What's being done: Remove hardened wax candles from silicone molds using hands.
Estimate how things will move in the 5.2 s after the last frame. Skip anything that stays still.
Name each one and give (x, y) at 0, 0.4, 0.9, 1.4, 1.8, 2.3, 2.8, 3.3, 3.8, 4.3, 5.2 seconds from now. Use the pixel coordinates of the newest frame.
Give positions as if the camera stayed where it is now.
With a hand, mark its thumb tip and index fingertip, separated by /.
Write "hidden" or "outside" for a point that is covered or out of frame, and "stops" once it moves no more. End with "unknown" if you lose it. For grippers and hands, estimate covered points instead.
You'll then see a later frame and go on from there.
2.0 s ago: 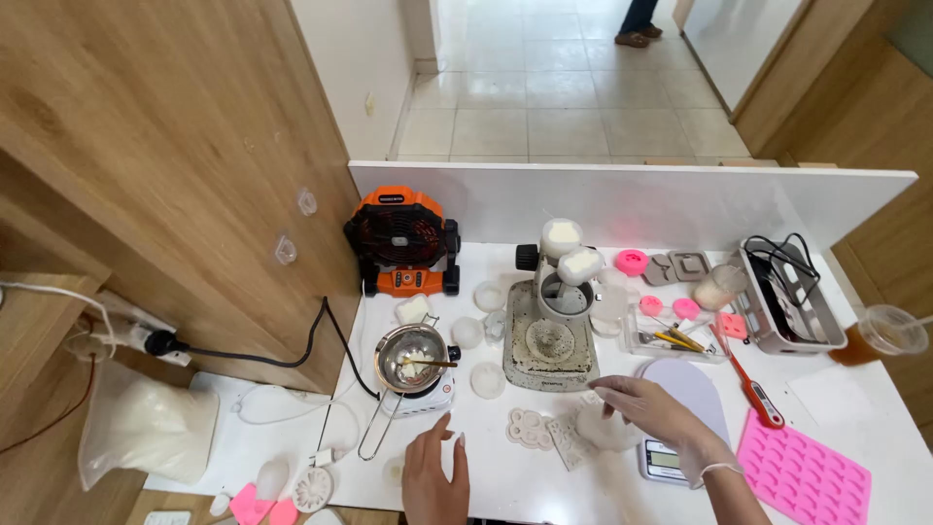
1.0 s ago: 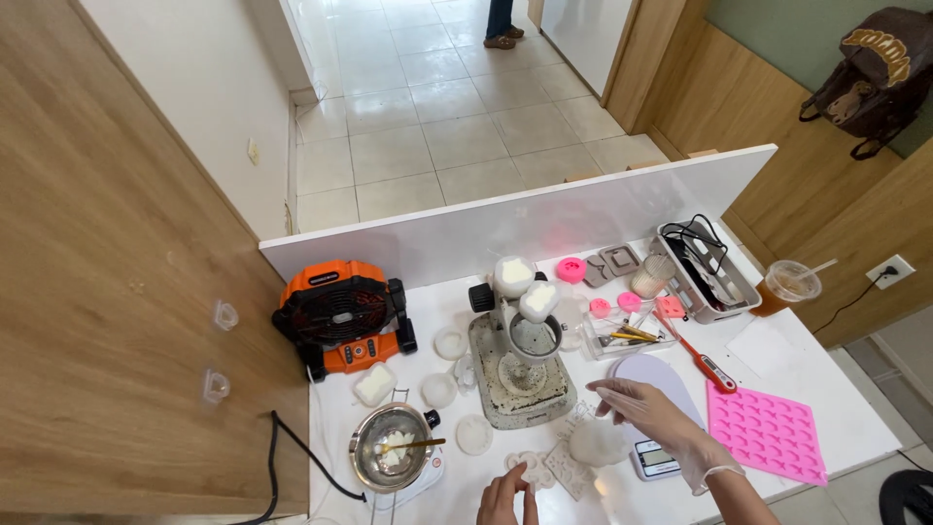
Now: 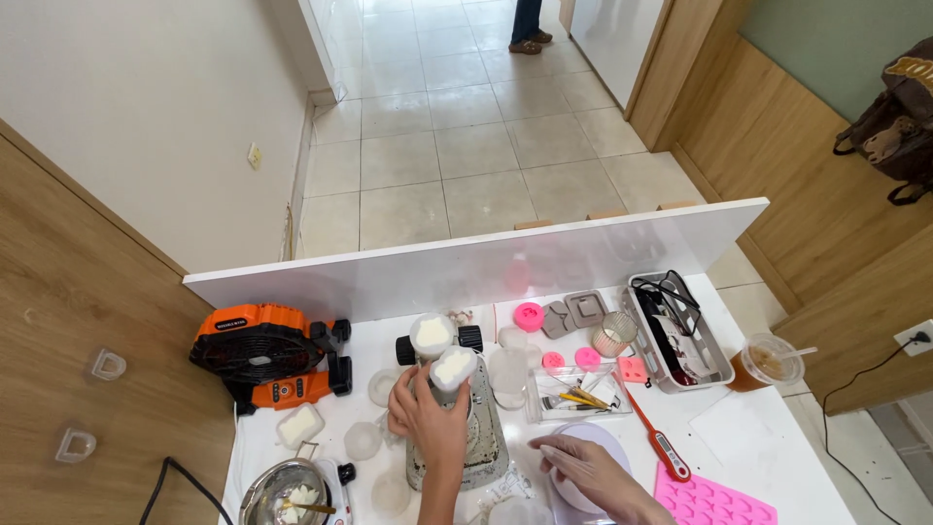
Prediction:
translucent rectangular silicone mold: (452, 369) (477, 396) (536, 435) (525, 463) (517, 465) (510, 470) (515, 485) (519, 501) (517, 502) (499, 494) (504, 453)
white figurine wax candle: (452, 365) (477, 392) (537, 431) (526, 457) (517, 459) (511, 466) (514, 480) (518, 494) (518, 499) (512, 480) (504, 448)
left hand: (469, 385)/(433, 367) (497, 411)/(457, 395) (509, 448)/(497, 418) (504, 452)/(514, 449) (499, 449)/(508, 454) (491, 448)/(495, 467) (486, 473)/(513, 487) (482, 489)/(513, 513) (492, 496)/(506, 513) (494, 482)/(487, 499) (471, 440)/(486, 453)
right hand: (546, 452)/(530, 450) (540, 400)/(519, 391) (557, 414)/(537, 418) (539, 443)/(528, 434) (530, 439)/(516, 455) (517, 441)/(500, 464) (525, 450)/(509, 468) (531, 459)/(511, 492) (523, 469)/(510, 494) (513, 449)/(499, 460) (523, 428)/(513, 459)

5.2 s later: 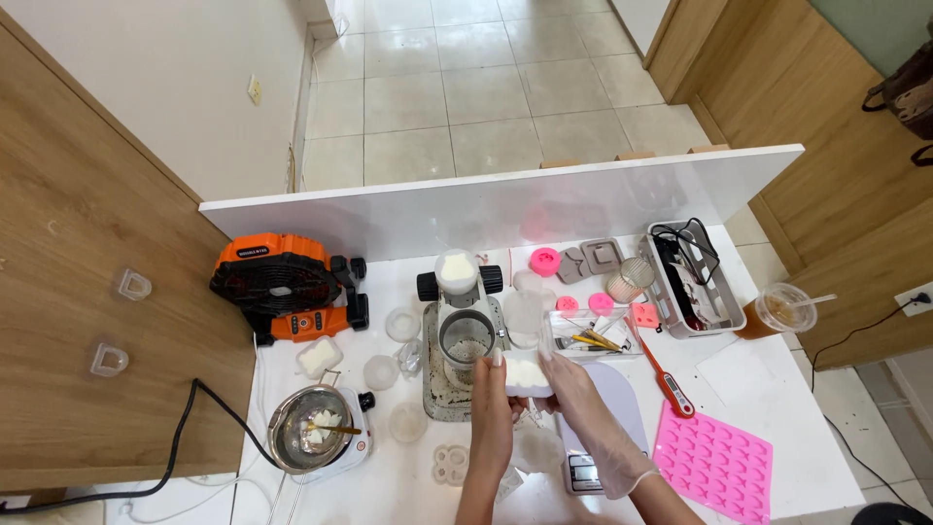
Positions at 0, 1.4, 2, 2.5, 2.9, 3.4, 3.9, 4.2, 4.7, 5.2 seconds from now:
translucent rectangular silicone mold: (526, 376) (529, 382) (537, 401) (543, 416) (543, 431) (532, 451) (517, 451) (518, 443) (510, 433) (500, 410)
white figurine wax candle: (526, 372) (529, 377) (535, 398) (543, 411) (542, 425) (533, 444) (518, 443) (521, 435) hidden hidden
left hand: (496, 363)/(509, 376) (486, 361)/(521, 379) (511, 384)/(527, 391) (513, 398)/(532, 410) (510, 418)/(527, 413) (497, 439)/(506, 428) (479, 440)/(495, 451) (482, 430)/(500, 436) (493, 409)/(496, 406) (488, 408)/(487, 374)
right hand: (545, 355)/(534, 383) (553, 363)/(530, 389) (556, 368)/(545, 386) (555, 380)/(550, 419) (556, 393)/(547, 436) (547, 405)/(531, 452) (526, 406)/(502, 427) (527, 401)/(503, 424) (517, 403)/(507, 422) (496, 417)/(506, 430)

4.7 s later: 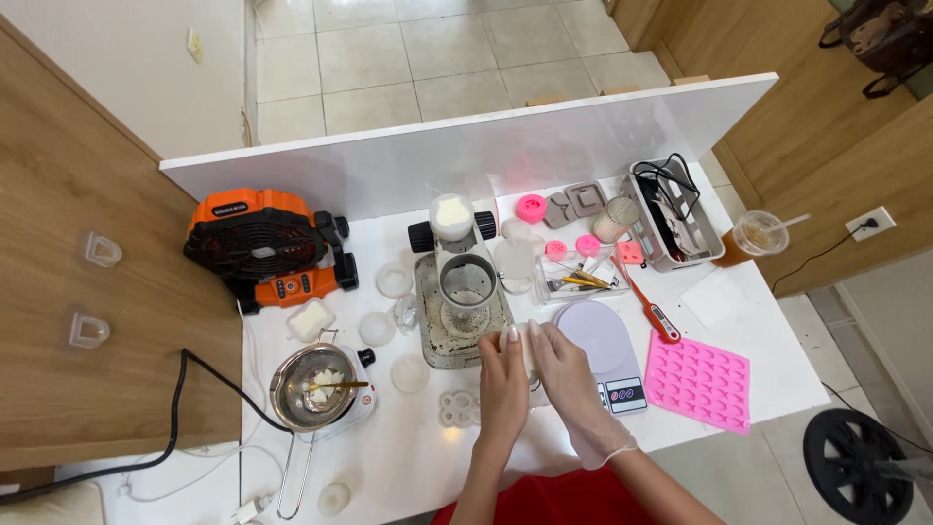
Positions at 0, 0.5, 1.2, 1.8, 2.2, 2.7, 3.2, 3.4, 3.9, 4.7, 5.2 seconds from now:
translucent rectangular silicone mold: (528, 359) (520, 336) (513, 367) (498, 398) (514, 410) (515, 411) (522, 393) (521, 385) (519, 374) (513, 355) (515, 348)
white figurine wax candle: hidden hidden hidden (500, 394) (515, 404) (512, 400) (518, 372) (517, 366) (519, 353) (537, 342) (549, 352)
left hand: (511, 337)/(509, 338) (508, 334)/(503, 304) (487, 347)/(506, 337) (473, 388)/(489, 403) (480, 405)/(495, 413) (486, 398)/(492, 414) (497, 365)/(503, 390) (497, 360)/(502, 383) (509, 353)/(507, 376) (499, 345)/(502, 366) (533, 333)/(505, 353)
right hand: (534, 329)/(523, 350) (518, 341)/(527, 354) (515, 350)/(513, 371) (498, 420)/(482, 370) (513, 440)/(504, 388) (515, 423)/(515, 384) (519, 384)/(523, 366) (512, 380)/(520, 356) (520, 356)/(521, 340) (543, 336)/(527, 330) (542, 374)/(541, 337)

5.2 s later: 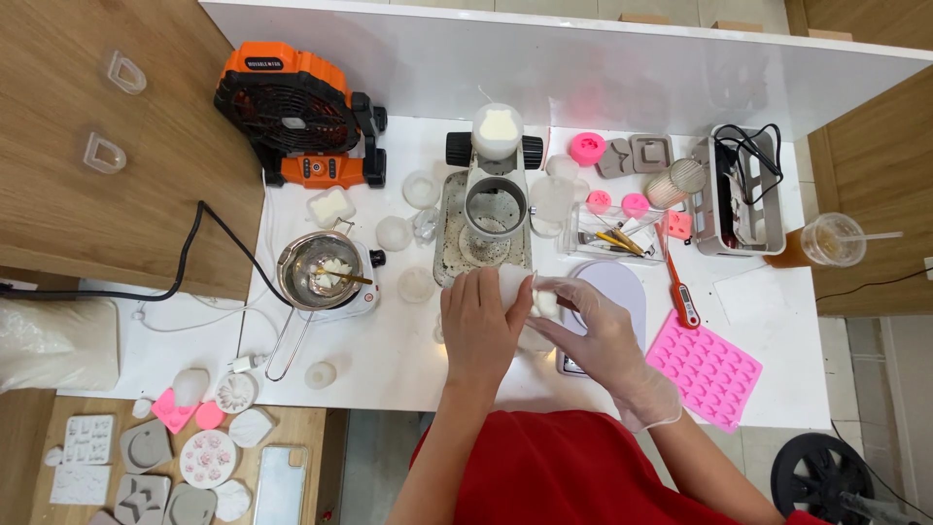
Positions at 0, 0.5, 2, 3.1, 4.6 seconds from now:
translucent rectangular silicone mold: (513, 287) (514, 285) (565, 301) (584, 339) (565, 341)
white figurine wax candle: (547, 302) (562, 308) (610, 292) hidden hidden
left hand: (536, 278)/(502, 290) (537, 281)/(499, 279) (589, 338)/(528, 285) (575, 371)/(588, 300) (556, 378)/(572, 308)
right hand: (533, 321)/(543, 285) (555, 334)/(568, 301) (602, 312)/(620, 271) (570, 342)/(562, 329) (563, 332)/(563, 332)

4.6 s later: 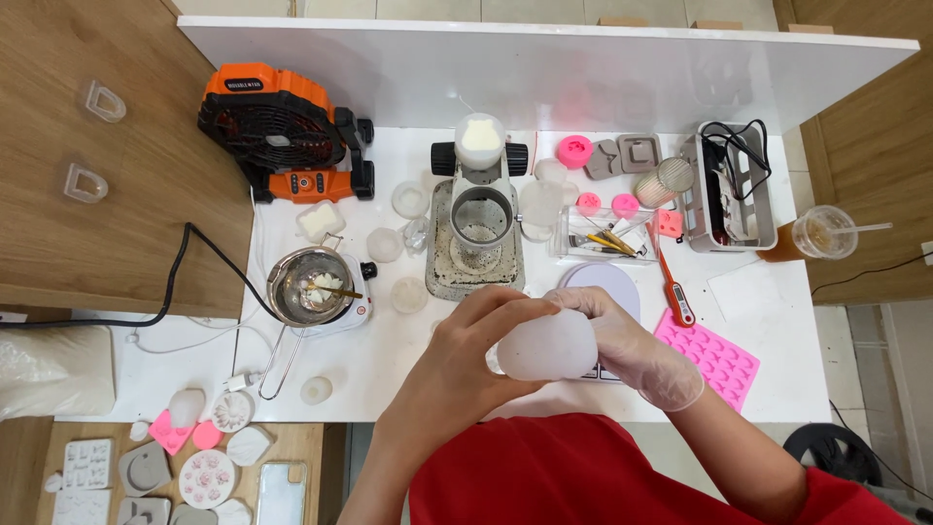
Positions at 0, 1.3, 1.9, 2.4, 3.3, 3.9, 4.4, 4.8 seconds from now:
translucent rectangular silicone mold: (547, 346) (461, 324) (484, 322) (473, 317) stops
white figurine wax candle: hidden (601, 288) (674, 241) (708, 229) (676, 227) (648, 256) (588, 256) (572, 268)
left hand: (541, 382)/(552, 312) (470, 347)/(455, 301) (472, 340)/(474, 311) (462, 340)/(468, 291) (627, 325)/(594, 248) (636, 299)/(617, 233) (572, 279)/(555, 251) (584, 304)/(546, 264)
right hand: (551, 334)/(551, 334) (625, 280)/(581, 250) (714, 243)/(649, 210) (760, 235)/(687, 187) (711, 243)/(691, 166) (605, 309)/(728, 182) (670, 228)/(651, 155) (617, 239)/(543, 224)

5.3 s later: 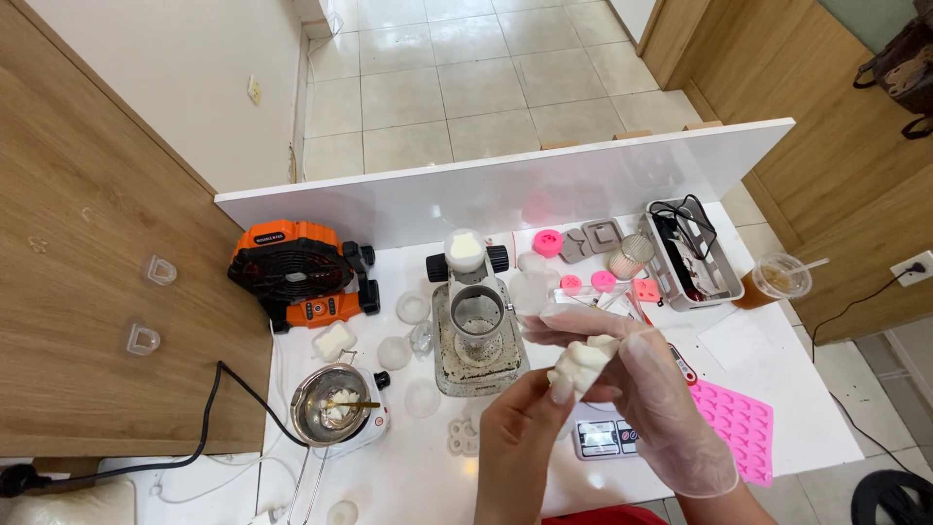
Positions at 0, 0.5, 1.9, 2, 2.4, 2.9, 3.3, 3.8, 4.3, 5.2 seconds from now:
white figurine wax candle: (582, 365) (575, 361) (612, 354) (613, 356) (619, 355) (687, 315) (701, 310) (642, 325) (611, 319) (660, 320)
left hand: (568, 394)/(585, 371) (584, 393)/(583, 373) (638, 403)/(591, 338) (639, 405)/(593, 338) (654, 391)/(597, 336) (720, 355)/(669, 286) (725, 355)/(690, 284) (666, 371)/(627, 307) (635, 355)/(598, 300) (618, 401)/(599, 365)
right hand: (623, 335)/(548, 323) (582, 294)/(566, 323) (602, 280)/(581, 308) (603, 280)/(580, 311) (601, 283)/(582, 314) (683, 248)/(660, 258) (707, 238)/(688, 262) (648, 257)/(628, 274) (650, 282)/(592, 280) (689, 316)/(634, 306)

